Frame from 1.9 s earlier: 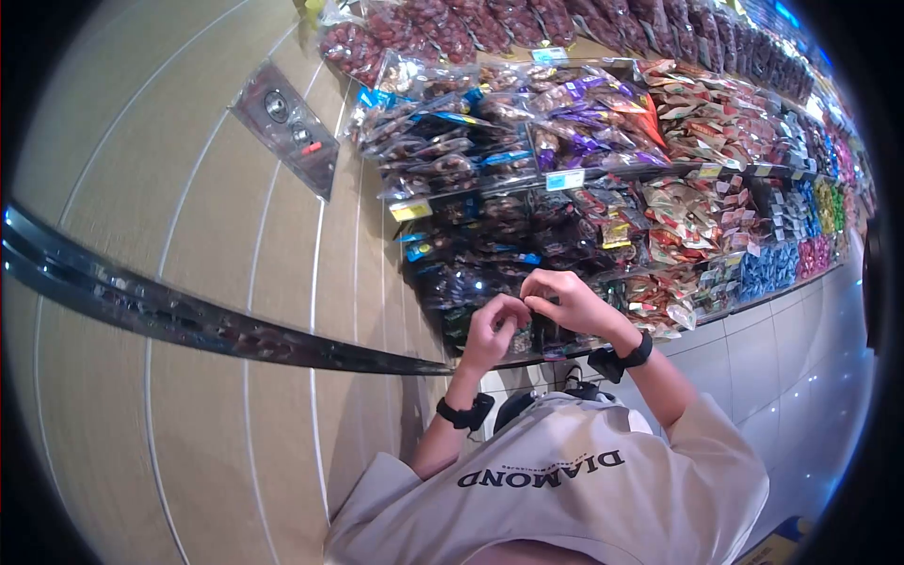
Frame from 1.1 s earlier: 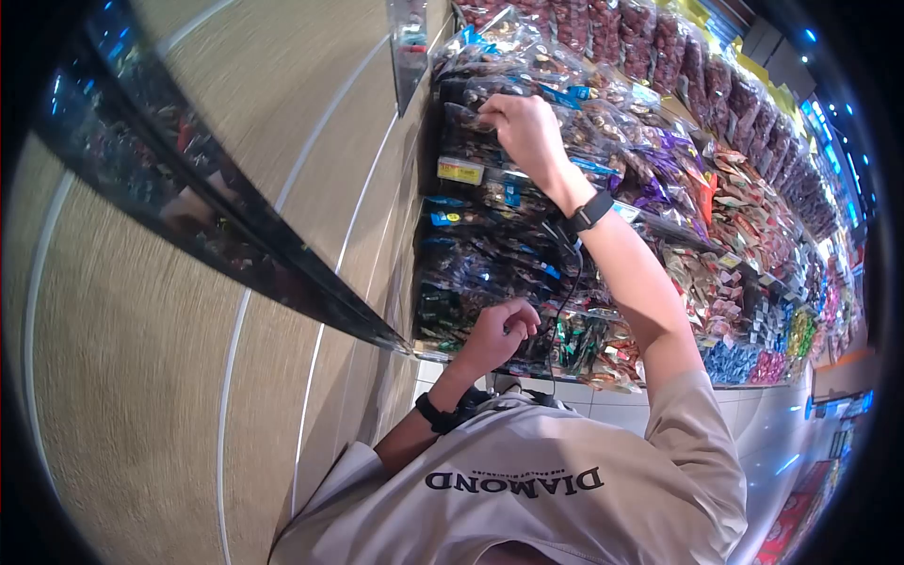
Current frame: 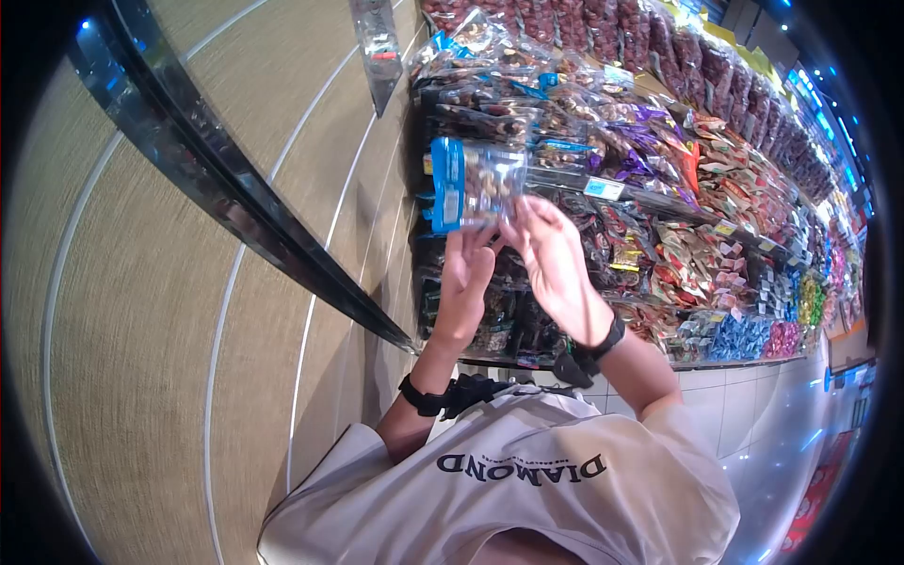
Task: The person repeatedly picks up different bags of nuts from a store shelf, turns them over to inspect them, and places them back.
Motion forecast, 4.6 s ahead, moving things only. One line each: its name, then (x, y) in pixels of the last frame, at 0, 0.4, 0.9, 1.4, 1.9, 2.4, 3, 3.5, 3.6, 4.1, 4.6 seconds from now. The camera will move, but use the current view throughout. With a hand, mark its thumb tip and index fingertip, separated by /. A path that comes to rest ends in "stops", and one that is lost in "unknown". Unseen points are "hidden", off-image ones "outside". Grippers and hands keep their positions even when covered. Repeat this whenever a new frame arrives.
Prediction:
clear nut bag with blue strip: (477, 185) (481, 232) (564, 273) (572, 269) (526, 280) (546, 280) (458, 126) (455, 121) (455, 122) (465, 124) (465, 124)
left hand: (487, 246)/(480, 214) (479, 248)/(498, 237) (559, 313)/(557, 297) (576, 321)/(543, 245) (501, 285)/(563, 275) (531, 285)/(545, 273) (498, 269)/(506, 263) (505, 276)/(513, 277) (505, 279)/(515, 278) (506, 275)/(515, 275) (501, 186)/(484, 145)
right hand: (525, 201)/(511, 200) (520, 273)/(516, 276) (603, 239)/(596, 242) (607, 235)/(601, 243) (592, 247)/(587, 239) (567, 261)/(576, 256) (481, 126)/(480, 115) (477, 138)/(472, 132) (480, 136)/(475, 129) (520, 119)/(520, 98) (518, 124)/(520, 101)

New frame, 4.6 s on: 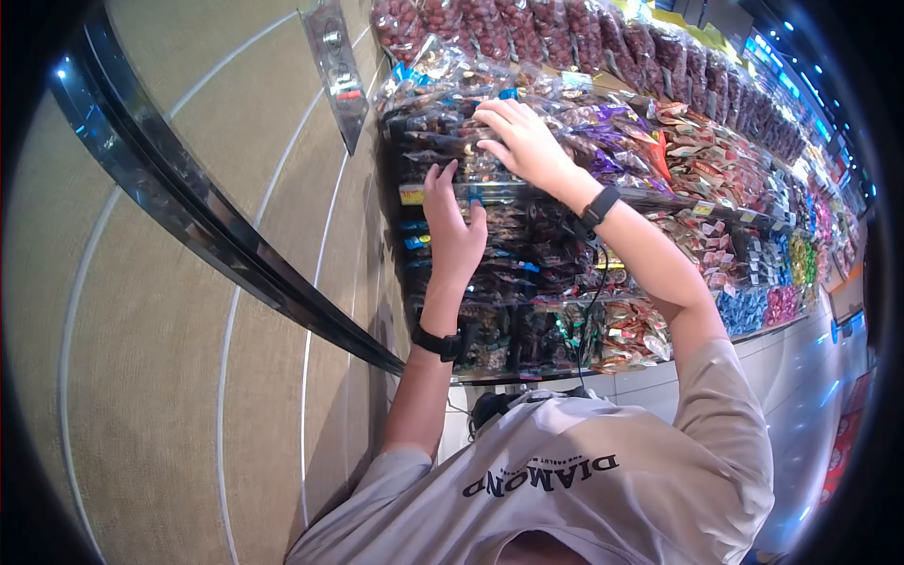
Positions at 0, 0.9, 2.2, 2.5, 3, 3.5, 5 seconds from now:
clear nut bag with blue strip: hidden (524, 111) (595, 262) (594, 266) (566, 259) (549, 211) hidden
left hand: (475, 206)/(454, 169) (482, 205)/(459, 154) (552, 274)/(554, 291) (553, 274)/(554, 294) (560, 270)/(564, 241) (514, 246)/(509, 236) (523, 271)/(525, 266)
right hand: (483, 143)/(482, 121) (553, 109)/(562, 107) (644, 237)/(632, 250) (644, 244)/(633, 255) (632, 251)/(616, 249) (559, 217)/(575, 201) (560, 155)/(565, 151)

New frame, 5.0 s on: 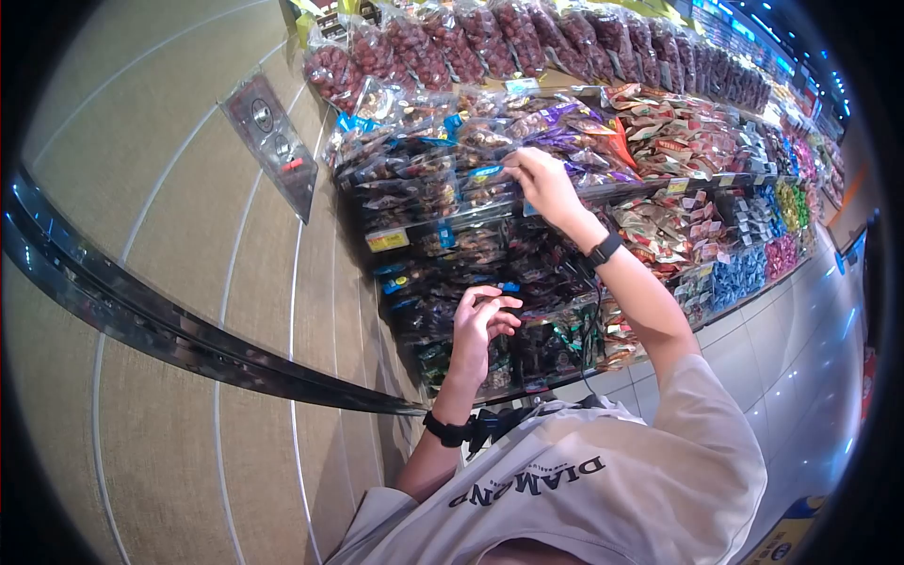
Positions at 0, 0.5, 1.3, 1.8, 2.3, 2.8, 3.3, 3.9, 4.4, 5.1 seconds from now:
clear nut bag with blue strip: (486, 184) (510, 251) (491, 332) (505, 295) (488, 155) (478, 178) (476, 185) (481, 187) (475, 189) hidden
left hand: (494, 299)/(496, 294) (500, 287)/(501, 259) (474, 292)/(486, 313) (464, 281)/(482, 294) (492, 297)/(498, 302) (492, 299)/(498, 305) (496, 302)/(501, 308) (495, 303)/(498, 309) (495, 304)/(499, 309) (508, 309)/(514, 314)
right hand: (510, 174)/(514, 168) (550, 250)/(541, 251) (521, 324)/(517, 327) (517, 282)/(522, 274) (510, 146)/(512, 138) (492, 164)/(495, 157) (490, 176)/(494, 166) (500, 183)/(504, 173) (501, 184)/(491, 181) (479, 157)/(476, 139)

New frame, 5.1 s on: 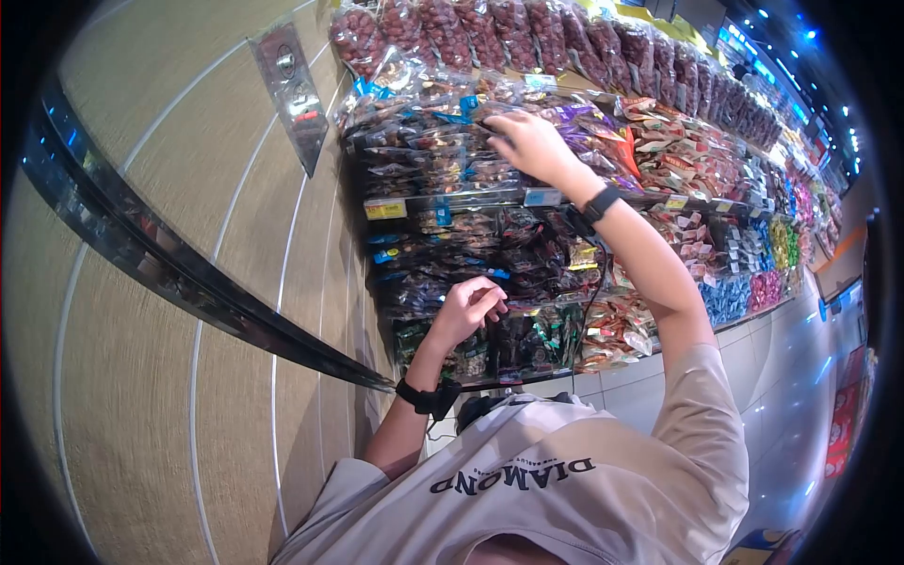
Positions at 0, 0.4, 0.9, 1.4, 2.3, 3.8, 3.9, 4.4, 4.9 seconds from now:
clear nut bag with blue strip: (494, 124) (529, 98) (530, 270) (565, 321) (562, 335) (495, 135) (493, 130) hidden hidden
left hand: (500, 292)/(505, 298) (496, 285)/(499, 291) (510, 282)/(521, 269) (532, 309)/(551, 299) (534, 333)/(535, 338) (470, 307)/(485, 308) (473, 308)/(486, 310) (484, 316)/(495, 316) unknown
right hand: (494, 139)/(493, 121) (545, 121)/(553, 124) (548, 292)/(552, 297) (623, 272)/(572, 265) (585, 323)/(586, 316) (504, 150)/(505, 136) (500, 145)/(510, 133) (503, 143)/(495, 131) (486, 138)/(482, 125)

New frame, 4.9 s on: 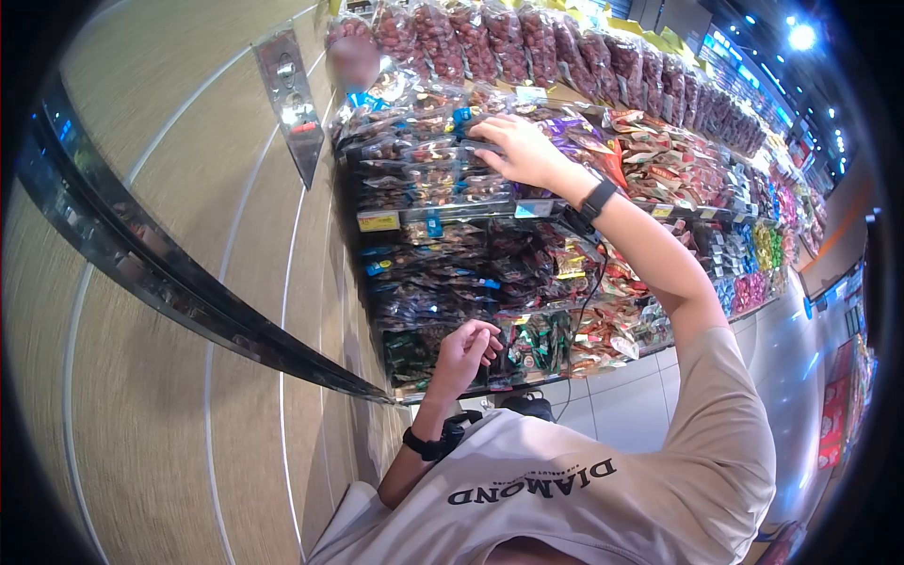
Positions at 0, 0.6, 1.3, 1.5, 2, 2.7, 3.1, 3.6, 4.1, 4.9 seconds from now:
clear nut bag with blue strip: hidden (437, 131) (464, 303) (477, 318) (485, 305) (482, 166) (424, 144) hidden hidden hidden
clear nut bag with blue strip: hidden hidden hidden hidden hidden hidden hidden hidden (425, 132) (457, 92)
right hand: (482, 153)/(478, 139) (449, 126)/(456, 123) (517, 343)/(507, 328) (527, 353)/(528, 327) (534, 312)/(536, 306) (503, 174)/(505, 153) (438, 149)/(437, 134) (442, 149)/(450, 140) (433, 141)/(442, 137) (495, 85)/(489, 77)

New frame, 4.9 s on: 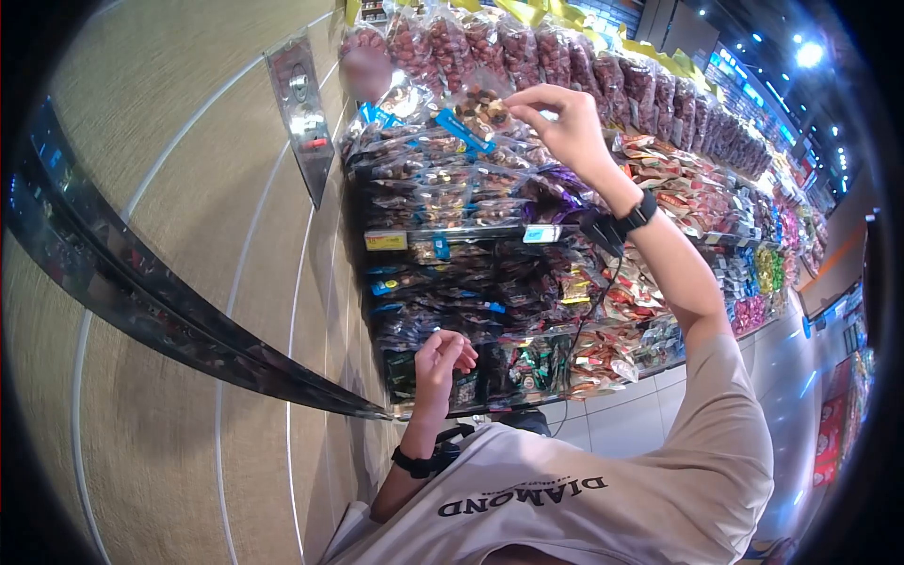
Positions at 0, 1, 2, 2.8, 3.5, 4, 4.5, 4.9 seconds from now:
clear nut bag with blue strip: (475, 116) (502, 360) (435, 127) (437, 132) (426, 153) hidden hidden hidden
left hand: (458, 339)/(467, 343) (497, 373)/(494, 371) (460, 352)/(474, 346) (463, 348)/(469, 341) (460, 346)/(466, 340) (460, 347)/(467, 340) (471, 352)/(477, 345) (473, 355)/(480, 348)
right hand: (514, 111)/(509, 102) (554, 320)/(549, 318) (458, 121)/(455, 109) (450, 134)/(451, 122) (457, 155)/(457, 150) (456, 162)/(453, 147) (412, 176)/(419, 162) (406, 203)/(401, 197)

